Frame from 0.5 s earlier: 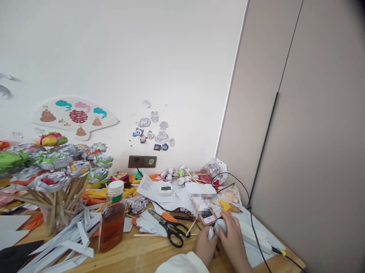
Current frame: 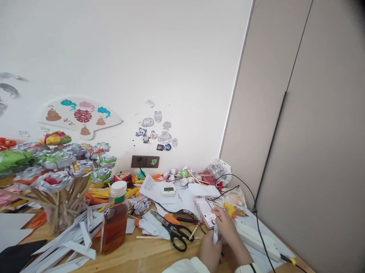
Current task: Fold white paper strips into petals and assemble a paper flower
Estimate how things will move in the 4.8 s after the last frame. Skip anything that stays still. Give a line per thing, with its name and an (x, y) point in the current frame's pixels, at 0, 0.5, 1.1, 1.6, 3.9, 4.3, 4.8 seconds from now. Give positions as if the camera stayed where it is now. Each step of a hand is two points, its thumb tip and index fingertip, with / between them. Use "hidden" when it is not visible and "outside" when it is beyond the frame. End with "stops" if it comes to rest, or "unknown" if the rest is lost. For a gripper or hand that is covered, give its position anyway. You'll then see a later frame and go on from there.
folded white paper strips: (216, 234) (216, 236) (216, 236) (210, 237) (146, 237) (143, 228) (139, 234)
left hand: (221, 242)/(223, 240) (220, 243)/(223, 240) (220, 243)/(223, 240) (218, 236)/(218, 236) (150, 239)/(152, 240) (148, 230)/(152, 232) (151, 230)/(149, 235)
right hand: (219, 219)/(213, 209) (220, 221)/(212, 217) (221, 220)/(213, 214) (223, 215)/(217, 209) (150, 228)/(149, 231) (149, 225)/(149, 216) (127, 269)/(144, 215)

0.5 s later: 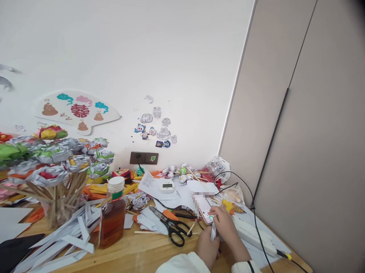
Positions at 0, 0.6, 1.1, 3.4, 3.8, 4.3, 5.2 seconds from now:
folded white paper strips: (213, 232) (214, 232) (208, 233) (133, 231) (138, 220) (138, 228) (138, 230)
left hand: (218, 239)/(220, 236) (217, 239)/(221, 236) (216, 232)/(216, 232) (148, 234)/(150, 235) (146, 226)/(150, 228) (148, 225)/(147, 230) (146, 224)/(149, 222)
right hand: (218, 218)/(210, 213) (219, 217)/(211, 211) (221, 211)/(215, 206) (148, 224)/(148, 226) (147, 221)/(147, 212) (124, 263)/(142, 211) (124, 267)/(144, 210)

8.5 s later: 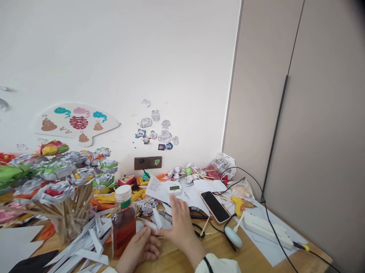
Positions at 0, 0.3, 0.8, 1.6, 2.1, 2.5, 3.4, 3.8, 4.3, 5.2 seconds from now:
folded white paper strips: (157, 219) (157, 219) (157, 219) (151, 222) (150, 221) (147, 222) (151, 237) stops
left hand: (156, 228)/(156, 234) (160, 233)/(157, 239) (162, 235)/(158, 241) (161, 232)/(156, 240) (157, 229)/(155, 234) (153, 229)/(155, 226) (154, 227)/(153, 232) (155, 227)/(156, 229) (154, 227)/(156, 224) (157, 231)/(160, 229)
right hand: (155, 239)/(167, 202) (180, 210)/(185, 196) (171, 219)/(171, 202) (158, 224)/(157, 226) (160, 225)/(156, 223) (154, 228)/(153, 231) (156, 230)/(151, 232) (155, 231)/(151, 231) (158, 230)/(152, 226) (156, 232)/(151, 227)

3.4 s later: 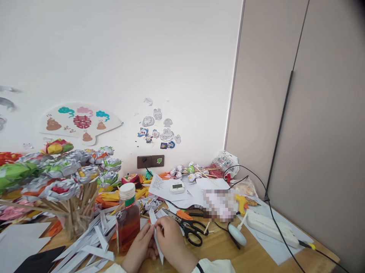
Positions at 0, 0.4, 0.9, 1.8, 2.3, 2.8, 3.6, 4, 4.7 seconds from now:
folded white paper strips: (156, 234) (158, 234) (155, 234) (156, 235) (152, 233) (148, 240) (146, 247) (141, 246) (140, 249)
left hand: (158, 224)/(157, 229) (159, 224)/(160, 226) (158, 224)/(160, 221) (161, 228)/(164, 226) (153, 225)/(155, 220) (155, 223)/(155, 222) (151, 231)/(154, 224) (155, 221)/(154, 241) (156, 221)/(156, 234)
right hand: (160, 227)/(155, 229) (159, 228)/(155, 228) (162, 227)/(156, 223) (160, 229)/(156, 224) (159, 235)/(154, 237) (149, 254)/(150, 220) outside/(145, 223) (153, 237)/(161, 205) (186, 203)/(190, 194)

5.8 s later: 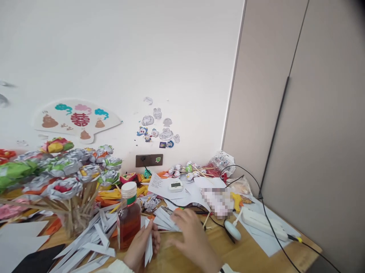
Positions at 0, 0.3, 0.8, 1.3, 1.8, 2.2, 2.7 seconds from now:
right hand: (174, 240)/(174, 216) (231, 229)/(226, 222) (228, 225)/(228, 223) (226, 225)/(231, 226) (234, 219)/(235, 216) (234, 234)/(232, 235) unknown

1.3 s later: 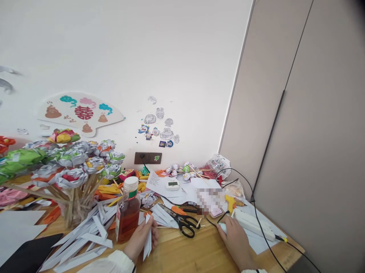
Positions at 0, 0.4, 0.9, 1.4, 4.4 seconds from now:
right hand: (219, 223)/(223, 225) (227, 218)/(228, 215) (226, 232)/(224, 232) unknown

